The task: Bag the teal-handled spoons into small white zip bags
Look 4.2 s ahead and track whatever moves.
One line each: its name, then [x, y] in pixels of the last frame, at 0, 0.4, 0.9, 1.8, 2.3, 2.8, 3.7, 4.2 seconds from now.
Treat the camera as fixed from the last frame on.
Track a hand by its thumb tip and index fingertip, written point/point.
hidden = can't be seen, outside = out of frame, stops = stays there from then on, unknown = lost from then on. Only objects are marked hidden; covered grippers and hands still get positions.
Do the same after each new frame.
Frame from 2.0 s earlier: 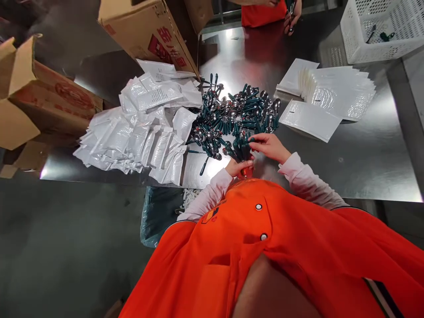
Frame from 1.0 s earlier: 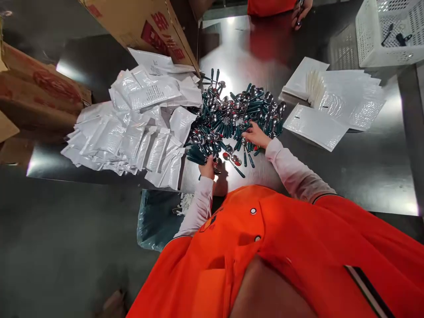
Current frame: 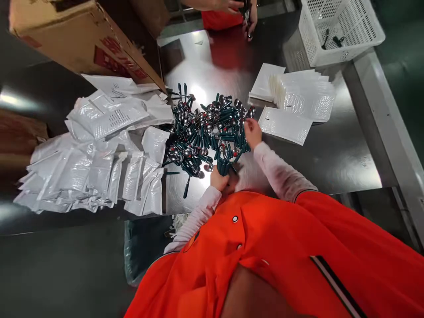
bunch of teal-handled spoons: [225, 168] [226, 175] [242, 180] [237, 177] [228, 178] [214, 179] hidden hidden
white padded bag: [285, 125] [298, 133] [273, 170] [263, 163] [256, 184] [213, 200] [228, 202] [225, 199]
left hand: [228, 175]/[224, 168] [231, 186]/[227, 171] [240, 191]/[236, 181] [237, 184]/[235, 171] [228, 186]/[227, 170] [213, 178]/[205, 150] [223, 198]/[217, 195] [205, 187]/[204, 188]
right hand: [246, 127]/[246, 122] [270, 132]/[275, 127] [256, 176]/[254, 175] [239, 178]/[236, 177] [234, 179]/[232, 168] [210, 191]/[206, 180] [233, 188]/[234, 186] [235, 183]/[233, 178]

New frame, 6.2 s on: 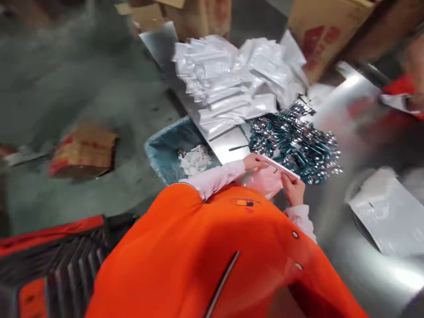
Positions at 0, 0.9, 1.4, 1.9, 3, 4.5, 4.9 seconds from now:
white padded bag: [266, 178] [270, 183] [257, 147] [235, 130] [235, 134] stops
pile of teal-handled spoons: [293, 143] [293, 143] [293, 143] [293, 143] [314, 147] [312, 149] [312, 149]
teal-handled spoon: hidden hidden hidden hidden [255, 142] [262, 158] [260, 159]
left hand: [273, 167]/[269, 167] [275, 167]/[272, 166] [254, 146]/[252, 138] [254, 140]/[254, 129] [304, 145]/[293, 133] [255, 174]/[252, 166] [249, 173]/[250, 168]
right hand: [282, 176]/[281, 175] [286, 173]/[282, 174] [289, 164]/[286, 163] [275, 174]/[275, 176] [279, 183]/[277, 185] [261, 174]/[263, 173] unknown

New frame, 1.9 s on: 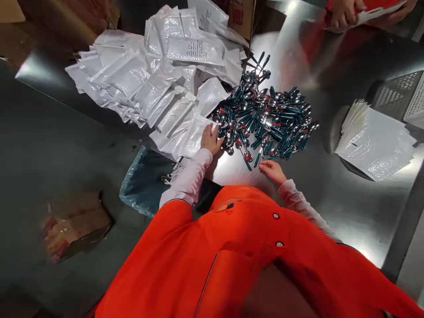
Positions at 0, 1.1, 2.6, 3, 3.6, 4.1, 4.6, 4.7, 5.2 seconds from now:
pile of teal-handled spoons: [266, 119] [281, 115] [280, 119] stops
bunch of teal-handled spoons: hidden hidden [232, 161] [229, 161] [231, 160] [227, 156] [244, 162] [243, 164] [228, 154]
teal-handled spoon: hidden [223, 139] [239, 151] [237, 154] [234, 159] hidden hidden hidden hidden
left hand: [221, 138]/[215, 126] [272, 116]/[256, 107] [240, 169]/[234, 163] [233, 175]/[233, 166] [241, 165]/[238, 162] [233, 148]/[234, 155] [247, 163]/[250, 163] [246, 162]/[249, 162] [233, 148]/[233, 154]
right hand: [256, 166]/[258, 165] [264, 170]/[264, 171] [245, 166]/[247, 164] unknown

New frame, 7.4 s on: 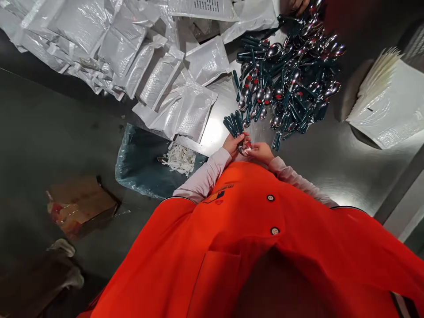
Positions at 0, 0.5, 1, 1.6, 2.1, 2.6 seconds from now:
bunch of teal-handled spoons: [237, 133] [224, 133] [220, 126] [213, 123] [223, 114] [217, 116]
teal-handled spoon: [237, 86] [237, 86] [232, 103] hidden hidden hidden
left hand: [246, 133]/[243, 129] [235, 125]/[231, 133] [226, 116]/[227, 122] [220, 115]/[219, 120] [233, 114]/[232, 112] [221, 109]/[224, 114]
right hand: [244, 152]/[249, 154] [235, 140]/[245, 142] [237, 123]/[243, 128] [235, 112]/[234, 115] [232, 105]/[235, 107] [233, 93]/[235, 91]

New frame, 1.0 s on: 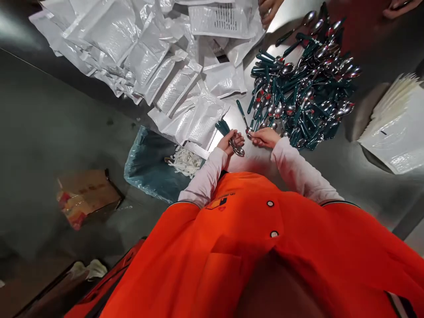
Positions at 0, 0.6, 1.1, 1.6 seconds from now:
bunch of teal-handled spoons: [229, 136] [223, 133] [233, 125] [227, 126]
left hand: [236, 127]/[237, 133] [230, 126]/[228, 131] [243, 126]/[242, 124] [231, 120]/[234, 125]
right hand: [245, 134]/[252, 140] [245, 124]/[244, 127] [243, 117]/[245, 119] [245, 106]/[247, 105]

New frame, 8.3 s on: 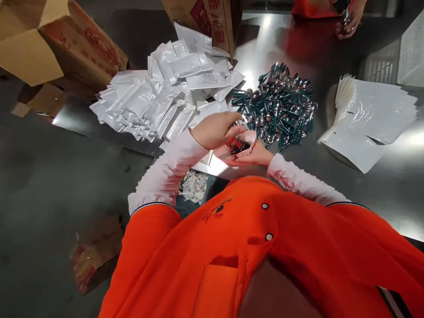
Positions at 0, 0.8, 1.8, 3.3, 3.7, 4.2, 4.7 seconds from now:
white padded bag: [237, 152] [243, 163] [249, 157] [203, 139] [197, 131] stops
left hand: [246, 134]/[245, 122] [242, 156]/[237, 154] [222, 127]/[222, 132] [200, 128]/[194, 123] [178, 155]/[177, 161] [240, 135]/[242, 132] [241, 129]/[245, 130]
right hand: [233, 163]/[233, 152] [248, 153]/[245, 153] [259, 140]/[259, 146] [249, 152]/[249, 152] [255, 140]/[259, 143] [247, 135]/[249, 137] [240, 145]/[243, 146]

